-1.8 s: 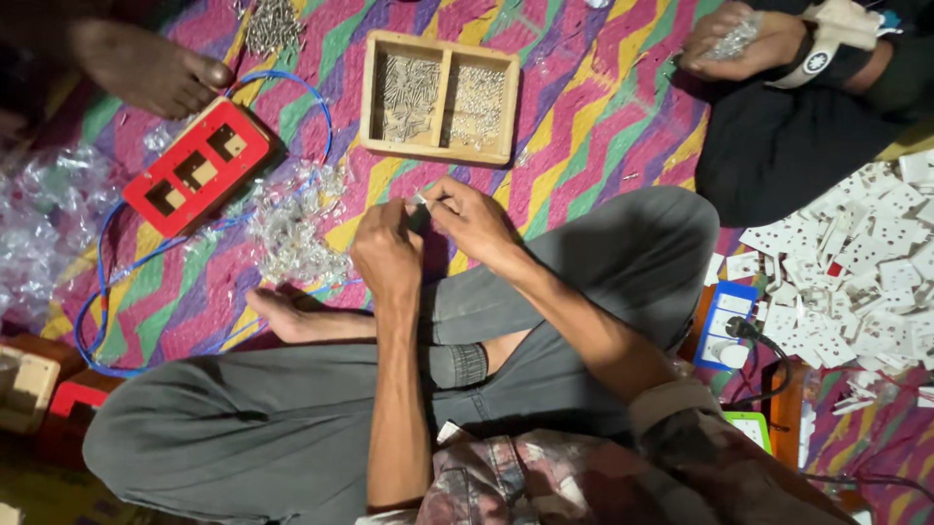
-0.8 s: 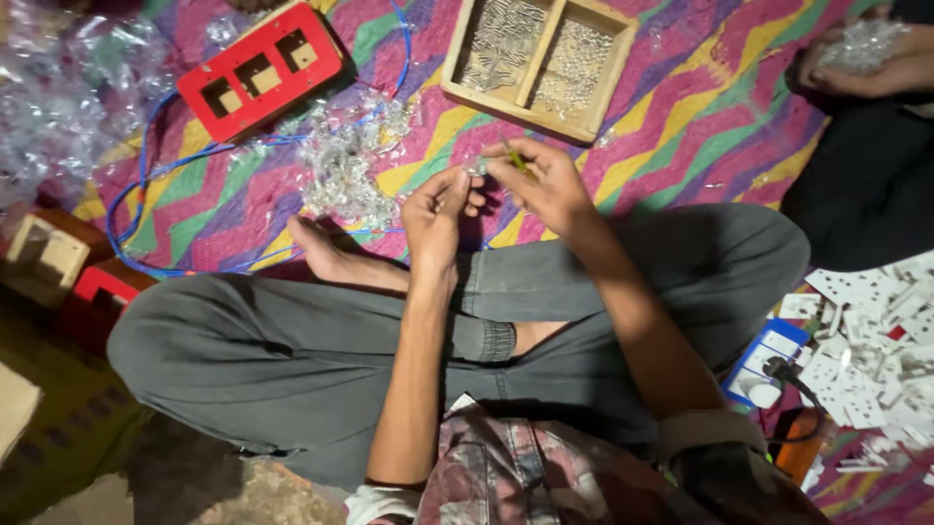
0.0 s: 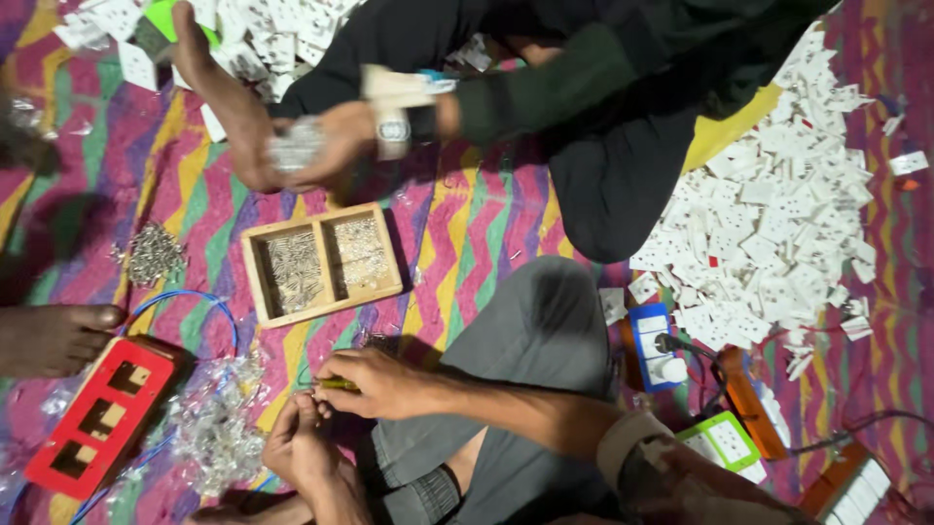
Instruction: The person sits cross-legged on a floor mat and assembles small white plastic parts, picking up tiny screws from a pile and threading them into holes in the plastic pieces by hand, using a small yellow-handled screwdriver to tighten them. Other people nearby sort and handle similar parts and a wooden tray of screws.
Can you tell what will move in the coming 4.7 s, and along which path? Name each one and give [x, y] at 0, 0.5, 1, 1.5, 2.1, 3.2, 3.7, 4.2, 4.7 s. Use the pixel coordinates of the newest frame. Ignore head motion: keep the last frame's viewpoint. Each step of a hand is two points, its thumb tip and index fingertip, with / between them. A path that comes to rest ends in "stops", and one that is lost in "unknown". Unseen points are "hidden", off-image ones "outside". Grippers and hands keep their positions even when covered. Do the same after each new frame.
small yellow-handled screwdriver: [334, 384] [334, 415] [343, 364] [342, 364] [342, 361] [346, 362] [351, 337] [358, 337] [362, 329]
small clear plastic part: [312, 394] [302, 405] [316, 383] [317, 393] [315, 390] [317, 393] [277, 413] hidden hidden
left hand: [304, 396]/[312, 390] [293, 405]/[297, 396] [316, 395]/[314, 383] [313, 394]/[310, 392] [317, 396]/[315, 396] [311, 389]/[324, 393] [269, 412]/[275, 418] [126, 510]/outside [237, 425]/[215, 427]
right hand: [323, 400]/[324, 387] [321, 429]/[316, 414] [322, 390]/[315, 377] [320, 387]/[320, 383] [326, 389]/[322, 391] [327, 395]/[325, 391] [356, 357]/[358, 349] [361, 359]/[361, 338] [354, 348]/[361, 339]

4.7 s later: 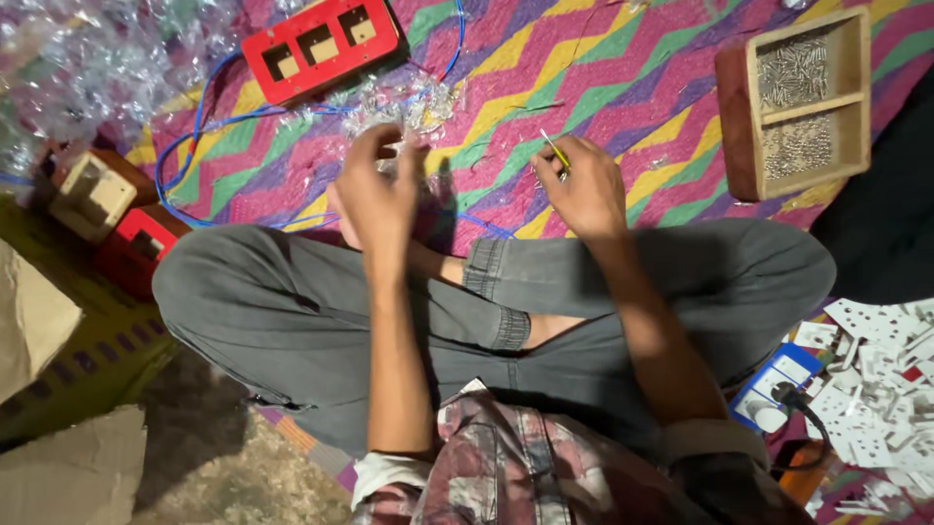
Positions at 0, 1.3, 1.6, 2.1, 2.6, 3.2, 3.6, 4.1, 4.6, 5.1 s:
small yellow-handled screwdriver: [556, 150] [496, 169] [504, 167] [509, 170] hidden hidden hidden [572, 152] [551, 158] [536, 168]
small clear plastic part: hidden [473, 171] [474, 166] [490, 163] [487, 164] [500, 157] [502, 163] [497, 159] [508, 161] [509, 169]
left hand: [406, 145]/[388, 131] [472, 173]/[465, 172] [466, 165]/[464, 171] [492, 167]/[481, 158] [477, 161]/[478, 162] [489, 155]/[486, 153] [487, 165]/[494, 151] [491, 159]/[491, 146] [500, 163]/[501, 159] [501, 165]/[499, 159]
right hand: [535, 162]/[546, 159] [481, 172]/[475, 170] [478, 181]/[473, 167] [489, 178]/[494, 170] [519, 159]/[504, 152] [510, 174]/[500, 157] [514, 175]/[509, 171] [570, 130]/[571, 110] [516, 170]/[512, 156] [519, 165]/[529, 157]

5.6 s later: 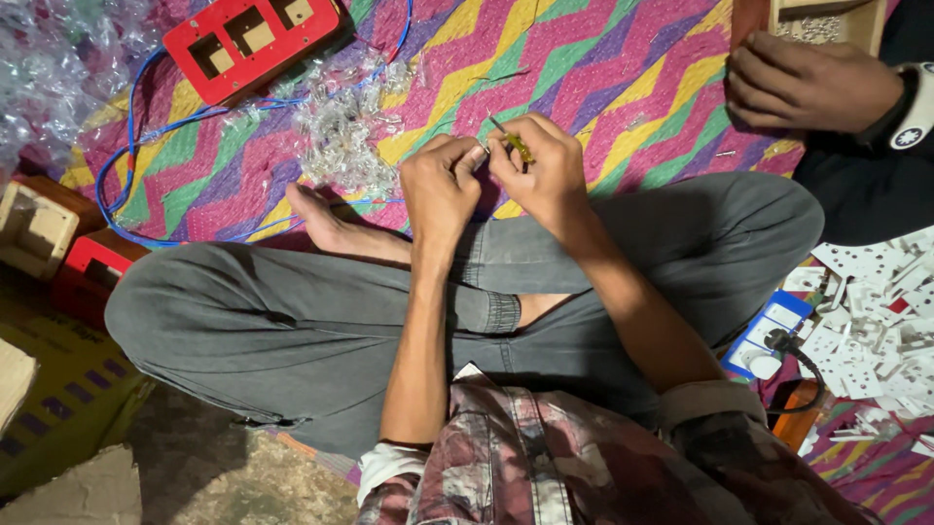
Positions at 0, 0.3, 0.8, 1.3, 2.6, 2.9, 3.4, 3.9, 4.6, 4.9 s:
small yellow-handled screwdriver: [512, 141] [523, 140] [520, 132] [503, 139] [500, 146] [504, 152] [563, 110] [523, 134] [531, 130] [551, 122]
small clear plastic part: [483, 149] [486, 152] [476, 148] [469, 148] [477, 153] [468, 156] [473, 132] [484, 143] [469, 142] [438, 126]
left hand: [473, 154]/[477, 143] [478, 153]/[483, 146] [472, 150]/[476, 143] [460, 146]/[464, 142] [465, 156]/[469, 148] [461, 158]/[461, 144] [466, 136]/[471, 128] [481, 144]/[479, 141] [463, 138]/[466, 139] [436, 128]/[439, 129]
right hand: [492, 140]/[498, 132] [494, 142]/[496, 134] [495, 125]/[488, 119] [477, 149]/[481, 125] [492, 162]/[498, 150] [503, 164]/[505, 148] [541, 120]/[546, 117] [498, 146]/[491, 139] [502, 137]/[503, 134] [532, 125]/[536, 112]

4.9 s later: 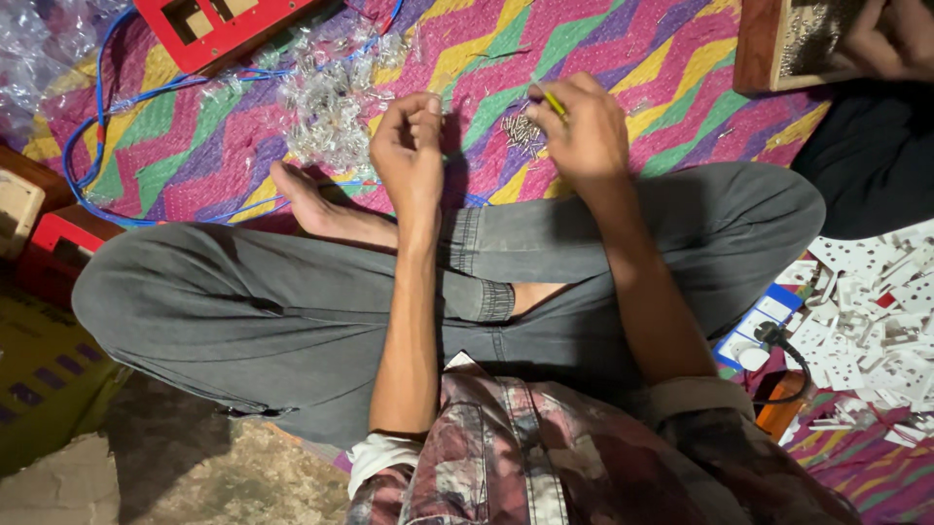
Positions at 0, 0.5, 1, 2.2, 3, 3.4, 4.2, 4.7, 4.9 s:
small yellow-handled screwdriver: [553, 104] [554, 95] [539, 101] [537, 101] [545, 89] [538, 99] [549, 92] [532, 101] [526, 96]
small clear plastic part: hidden hidden hidden [438, 78] [497, 90] [494, 103] [501, 89] [492, 96] [487, 107]
left hand: [432, 106]/[436, 107] [270, 102]/[125, 144] [424, 85]/[407, 49] [436, 74]/[418, 63] [487, 93]/[485, 91] [481, 94]/[474, 97] [495, 95]/[493, 91] [481, 104]/[479, 91] [481, 99]/[480, 100]
right hand: [534, 106]/[538, 93] [534, 90]/[535, 82] [518, 99]/[523, 93] [501, 113]/[506, 112] [517, 94]/[505, 94] [509, 103]/[497, 101] [511, 92]/[510, 88] [505, 98]/[505, 89] [496, 104]/[498, 104]

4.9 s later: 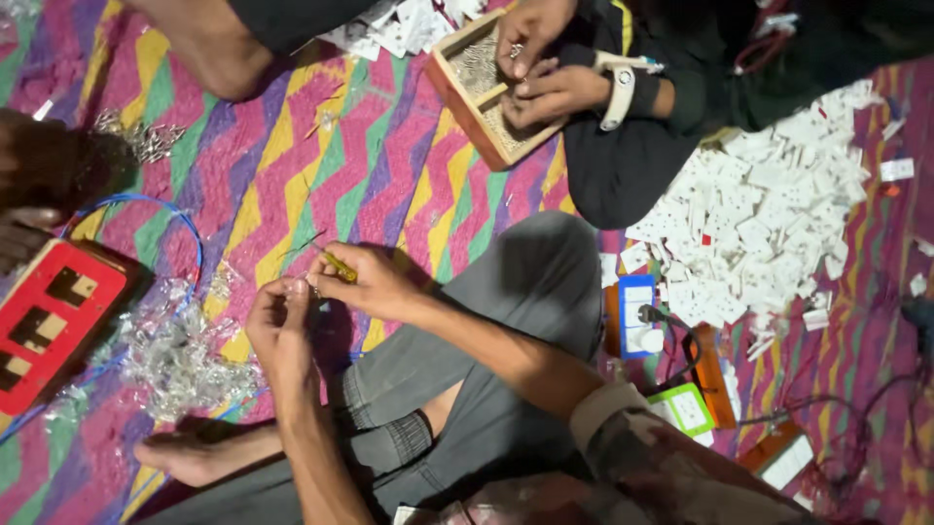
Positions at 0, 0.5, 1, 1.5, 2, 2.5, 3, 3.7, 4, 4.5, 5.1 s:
small yellow-handled screwdriver: [336, 262] hidden hidden hidden hidden [334, 241] [342, 250] [328, 271] [316, 298] [330, 279] [352, 249]
small clear plastic part: [311, 286] [293, 284] [295, 294] [301, 293] [308, 288] [252, 309] [312, 274] [300, 284] [279, 294] [279, 292] [321, 266]
left hand: [303, 283]/[304, 282] [274, 290]/[275, 286] [282, 295]/[283, 281] [287, 296]/[286, 286] [300, 290]/[294, 280] [254, 310]/[250, 303] [302, 285]/[296, 278] [293, 287]/[296, 286] [283, 301]/[285, 305] [269, 294]/[269, 289] [314, 274]/[309, 264]
right hand: [314, 282]/[318, 279] [315, 290]/[287, 270] [316, 299]/[290, 277] [319, 299]/[306, 283] [321, 296]/[326, 287] [339, 247]/[340, 237] [327, 261]/[315, 265] [308, 285]/[318, 275] [301, 302]/[301, 290] [300, 291]/[302, 283] [327, 252]/[329, 238]

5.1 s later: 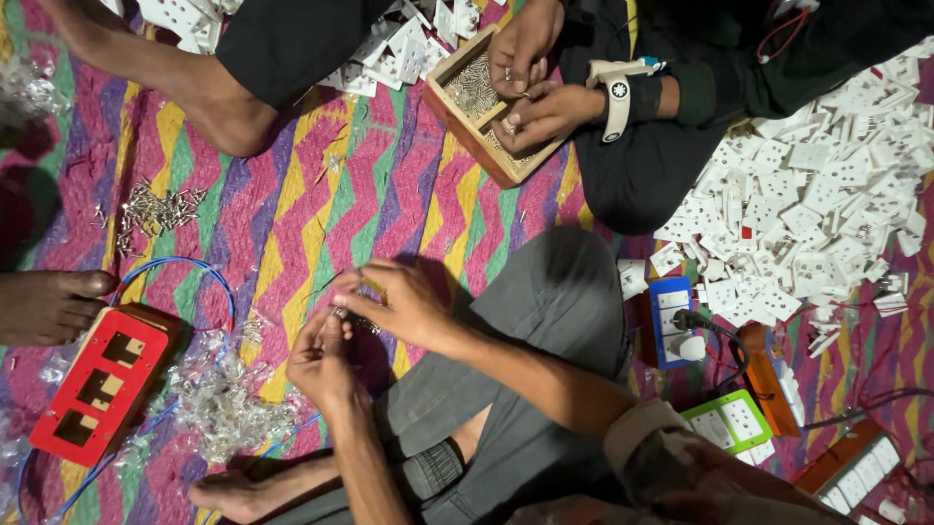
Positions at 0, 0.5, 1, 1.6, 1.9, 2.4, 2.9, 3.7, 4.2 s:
small yellow-handled screwdriver: [365, 293] [360, 301] [360, 297] [352, 311] stops
small clear plastic part: [339, 311] [328, 318] [326, 322] [324, 323] [325, 318] [324, 322] [325, 323] [320, 326] [301, 332]
left hand: [335, 316]/[330, 307] [325, 323]/[319, 317] [328, 321]/[325, 323] [318, 325]/[315, 325] [322, 324]/[308, 328] [324, 326]/[308, 331] [322, 328]/[308, 332] [319, 329]/[305, 333] [296, 333]/[281, 344]
right hand: [340, 300]/[342, 285] [334, 317]/[331, 309] [334, 316]/[328, 309] [334, 324]/[333, 314] [330, 316]/[326, 313] [328, 323]/[320, 318] [336, 319]/[328, 310] [368, 313]/[363, 302] [372, 319]/[362, 303]

